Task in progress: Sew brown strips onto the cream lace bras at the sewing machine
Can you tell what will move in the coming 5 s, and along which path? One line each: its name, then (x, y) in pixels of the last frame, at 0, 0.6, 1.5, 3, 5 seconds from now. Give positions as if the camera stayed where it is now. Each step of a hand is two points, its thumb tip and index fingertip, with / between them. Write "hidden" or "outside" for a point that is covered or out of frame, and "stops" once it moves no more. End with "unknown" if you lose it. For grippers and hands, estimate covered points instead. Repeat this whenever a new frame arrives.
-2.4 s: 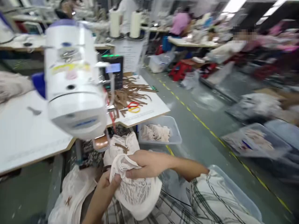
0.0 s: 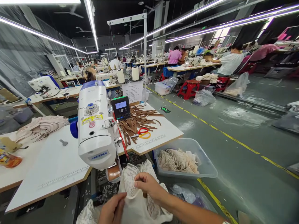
cream lace bra: (139, 208) (125, 219) (126, 210) (128, 193) (128, 181)
right hand: (131, 189)/(132, 189) (127, 216)/(127, 219) (126, 197)/(124, 198) (120, 176)/(125, 177) (122, 165)/(119, 165)

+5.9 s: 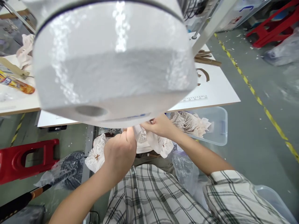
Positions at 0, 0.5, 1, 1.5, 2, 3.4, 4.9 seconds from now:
cream lace bra: (147, 141) (146, 142) (142, 166) (122, 162) (131, 162) (135, 163) (131, 162)
red and yellow scissors: hidden hidden hidden hidden hidden (155, 160) (144, 163)
left hand: (131, 135)/(131, 129) (128, 137)/(126, 128) (126, 154)/(130, 154) (106, 148)/(106, 148) (115, 148)/(119, 150) (122, 144)/(126, 149) (121, 145)/(124, 150)
right hand: (139, 121)/(132, 115) (140, 123)/(138, 113) (137, 166)/(142, 170) (115, 144)/(116, 141) (125, 152)/(124, 146) (160, 158)/(156, 147) (146, 160)/(144, 151)

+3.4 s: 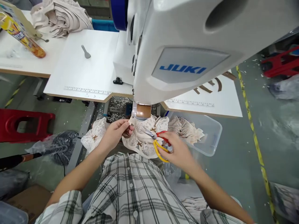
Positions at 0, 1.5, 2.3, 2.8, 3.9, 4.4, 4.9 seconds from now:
cream lace bra: (139, 142) (135, 140) (133, 141) (140, 141) (153, 129) (152, 122) (152, 121)
red and yellow scissors: (159, 143) (149, 143) (143, 141) (174, 122) (195, 86) stops
left hand: (131, 122)/(132, 128) (130, 124)/(130, 129) (130, 123)/(130, 129) (120, 121)/(121, 118) (144, 120)/(144, 117) (141, 111)/(141, 109) (140, 111)/(140, 109)
right hand: (161, 145)/(159, 135) (147, 145)/(147, 136) (141, 143)/(141, 134) (171, 121)/(172, 117) (155, 109)/(157, 111) (152, 97)/(153, 97) (152, 96)/(154, 98)

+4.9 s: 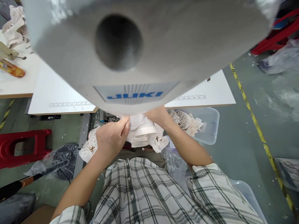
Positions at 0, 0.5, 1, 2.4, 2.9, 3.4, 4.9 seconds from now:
cream lace bra: (141, 131) (145, 131) (144, 131) (143, 146) (134, 151) (126, 177) (140, 148)
brown fabric strip: hidden hidden hidden (147, 122) (148, 164) (109, 139) (81, 138)
left hand: (127, 122)/(128, 119) (127, 122)/(127, 118) (126, 122)/(127, 119) (129, 136)/(127, 128) (131, 150)/(132, 149) (96, 186)/(101, 189) (46, 123)/(52, 127)
right hand: (136, 104)/(139, 106) (136, 102)/(137, 103) (136, 103)/(136, 104) (145, 126)/(145, 129) (140, 172)/(141, 178) (156, 152)/(158, 141) (165, 139)/(170, 135)

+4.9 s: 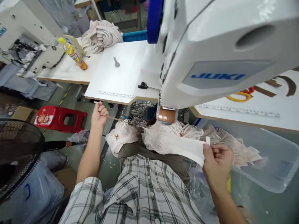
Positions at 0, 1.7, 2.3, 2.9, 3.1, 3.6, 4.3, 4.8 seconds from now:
cream lace bra: (171, 143) (159, 140) (156, 138) (157, 132) (158, 133) (160, 132) (164, 133) (163, 134)
brown fabric strip: (117, 119) hidden (164, 138) (171, 141) (172, 141) (170, 132) (180, 139) (184, 137)
right hand: (202, 144)/(208, 143) (162, 154)/(165, 150) (169, 140)/(165, 139) (168, 141)/(168, 144) (169, 142)/(168, 145) (175, 140)/(173, 138) (173, 141)/(173, 142) (179, 139)/(178, 141)

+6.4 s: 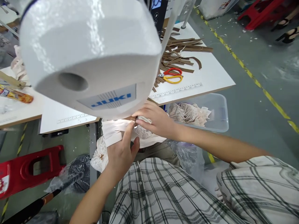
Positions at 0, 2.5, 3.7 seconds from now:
cream lace bra: (133, 132) (138, 129) (141, 144)
brown fabric strip: (135, 121) (134, 122) (129, 137)
left hand: (135, 138)/(133, 122) (135, 133)/(127, 119) (141, 142)/(140, 152)

